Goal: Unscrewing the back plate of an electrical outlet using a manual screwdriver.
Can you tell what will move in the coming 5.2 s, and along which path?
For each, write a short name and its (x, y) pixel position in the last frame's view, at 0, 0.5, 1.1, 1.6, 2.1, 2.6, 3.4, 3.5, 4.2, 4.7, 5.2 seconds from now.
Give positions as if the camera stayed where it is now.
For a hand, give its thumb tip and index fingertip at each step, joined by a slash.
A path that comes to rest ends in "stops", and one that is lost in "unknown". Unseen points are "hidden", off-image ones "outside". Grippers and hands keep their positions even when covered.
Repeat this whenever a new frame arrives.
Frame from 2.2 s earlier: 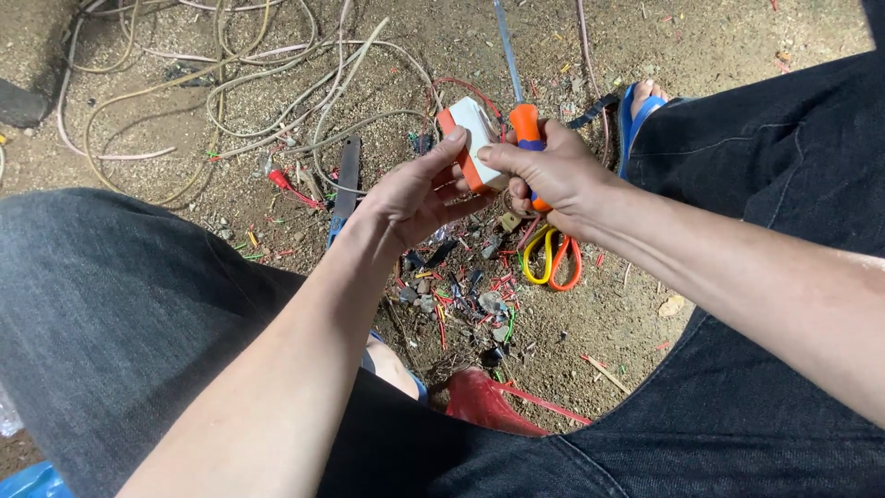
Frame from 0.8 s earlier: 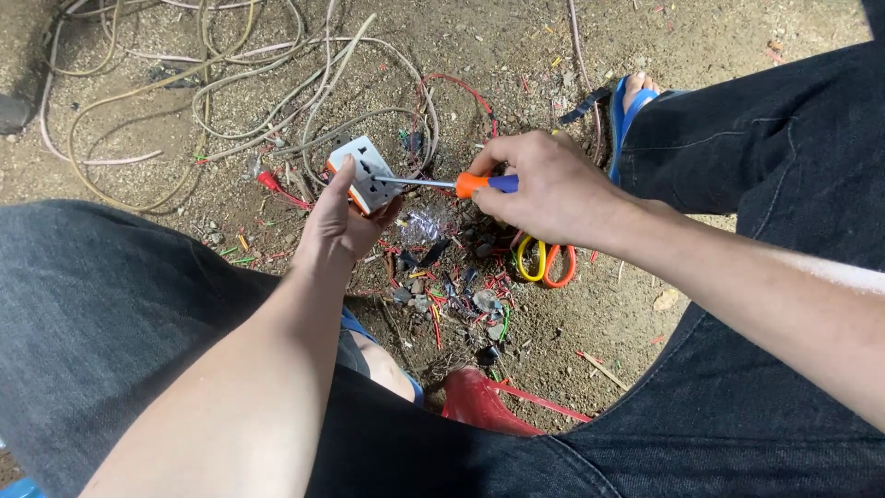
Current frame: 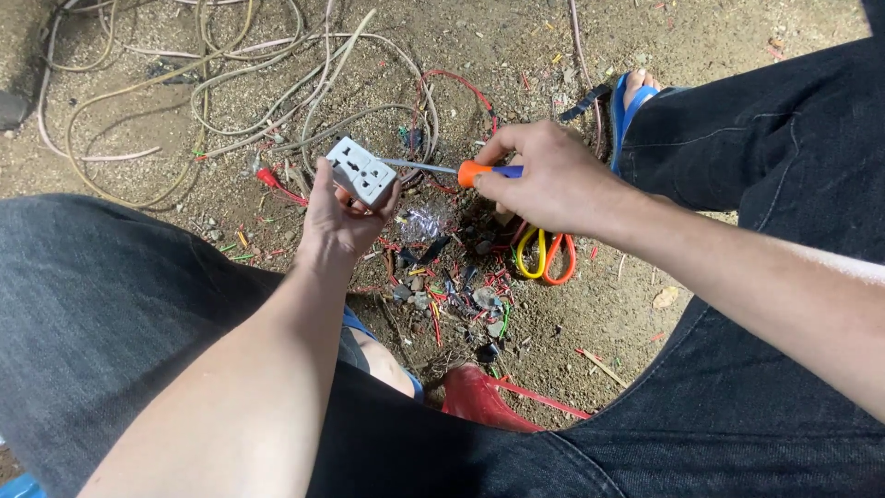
white and orange electrical outlet: (361, 172) (365, 175) (371, 178) (374, 189) (374, 200) (373, 205) (375, 214) (376, 215) (379, 218) (382, 223) (383, 225)
orange and blue screwdriver: (470, 173) (464, 188) (473, 192) (471, 198) (469, 210) (472, 218) (468, 214) (471, 214) (470, 223) (473, 231) (475, 233)
left hand: (317, 158)/(353, 171) (325, 154)/(353, 173) (351, 143)/(360, 163) (364, 153)/(366, 177) (378, 179)/(366, 188) (388, 206)/(366, 199) (386, 214)/(361, 211) (390, 213)/(365, 209) (389, 217)/(364, 215) (390, 224)/(368, 219) (394, 224)/(368, 218)
right hand: (490, 183)/(484, 168) (483, 189)/(478, 180) (499, 184)/(502, 207) (502, 195)/(510, 205) (497, 213)/(505, 219) (499, 224)/(506, 217) (499, 213)/(508, 214) (501, 221)/(504, 206) (503, 222)/(512, 228) (499, 232)/(506, 229) (501, 241)/(503, 229)

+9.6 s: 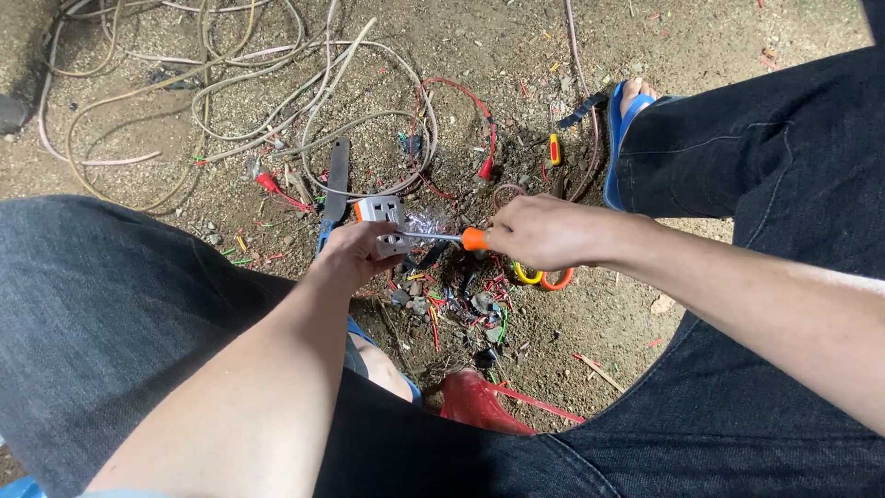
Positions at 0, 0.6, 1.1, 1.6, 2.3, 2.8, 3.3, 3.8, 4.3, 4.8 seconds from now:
right hand: (499, 237)/(501, 244) (500, 251)/(502, 245) (497, 255)/(504, 252) (486, 249)/(496, 245) (501, 261)/(506, 256) (487, 261)/(501, 252) (486, 246)/(499, 247) (492, 243)/(501, 261) (497, 259)/(504, 255) (501, 262)/(503, 248)

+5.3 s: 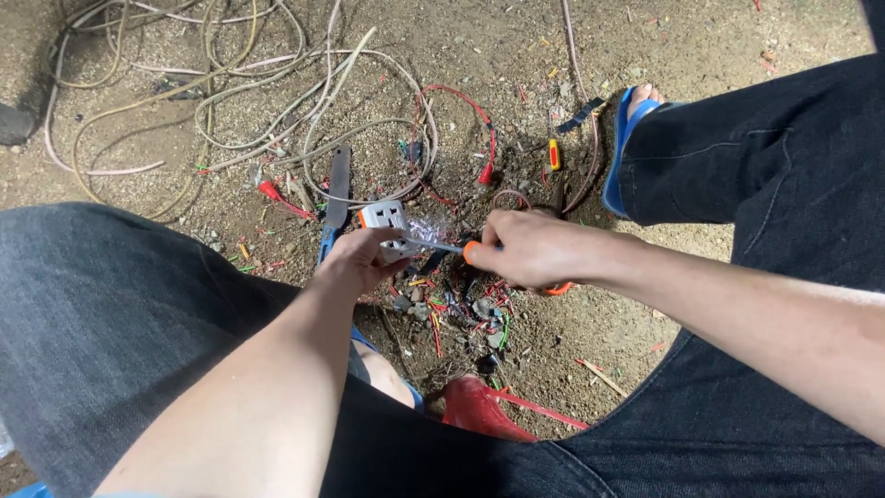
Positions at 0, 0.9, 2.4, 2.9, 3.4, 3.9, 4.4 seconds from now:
right hand: (479, 252)/(494, 254) (495, 254)/(504, 269) (490, 273)/(503, 266) (484, 252)/(496, 269) (485, 266)/(494, 257) (490, 270)/(500, 276) (485, 270)/(491, 264)

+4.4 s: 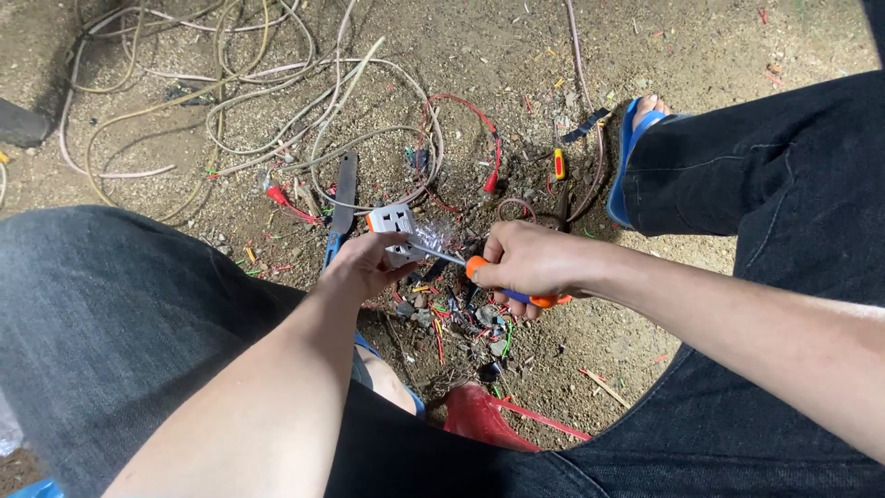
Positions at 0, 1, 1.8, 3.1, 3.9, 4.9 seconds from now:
white and orange electrical outlet: (396, 234) (383, 229) (461, 179) (417, 160) (379, 193) (388, 211)
orange and blue screwdriver: (477, 268) (475, 260) (531, 211) (518, 160) (467, 231) (476, 242)
left hand: (407, 232)/(387, 235) (393, 221)/(380, 231) (468, 182)/(459, 175) (416, 189)/(416, 160) (380, 209)/(364, 190) (398, 221)/(378, 203)
right hand: (488, 276)/(495, 270) (489, 265)/(491, 262) (491, 185)/(501, 195) (508, 183)/(504, 137) (480, 239)/(470, 222) (484, 239)/(487, 262)

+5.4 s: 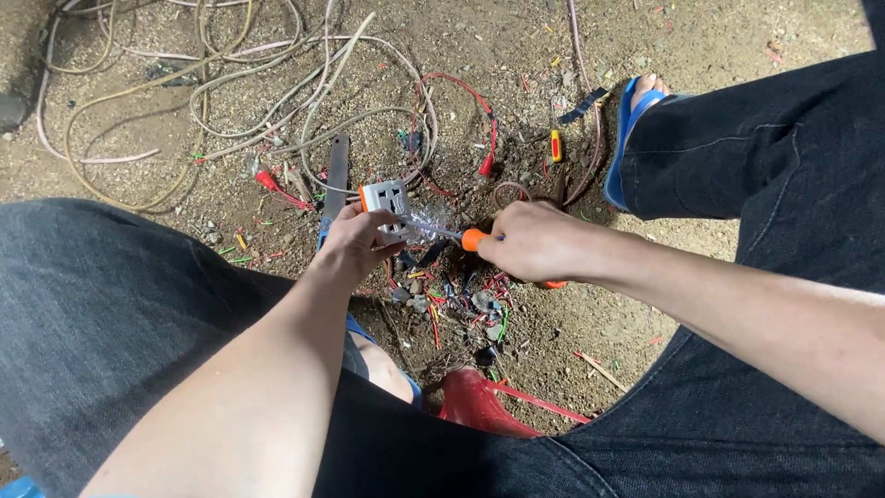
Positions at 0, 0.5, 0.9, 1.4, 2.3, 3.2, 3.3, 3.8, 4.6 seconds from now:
white and orange electrical outlet: (389, 213) (388, 226) (387, 231) (388, 233) (382, 233) (390, 236) (389, 235) (393, 237) (391, 229)
orange and blue screwdriver: (474, 241) (469, 250) (470, 254) (477, 247) (468, 253) (481, 257) (480, 260) (482, 257) (474, 252)
left hand: (399, 217)/(376, 205) (402, 226)/(372, 217) (400, 230)/(372, 224) (400, 230)/(378, 226) (394, 230)/(371, 228) (400, 233)/(376, 231) (401, 234)/(375, 230) (405, 232)/(379, 230) (404, 226)/(381, 225)
right hand: (492, 244)/(502, 251) (491, 253)/(495, 272) (492, 259)/(497, 275) (502, 258)/(494, 247) (491, 260)/(494, 273) (497, 272)/(504, 262) (492, 259)/(506, 276) (494, 250)/(501, 271) (478, 237)/(492, 257)

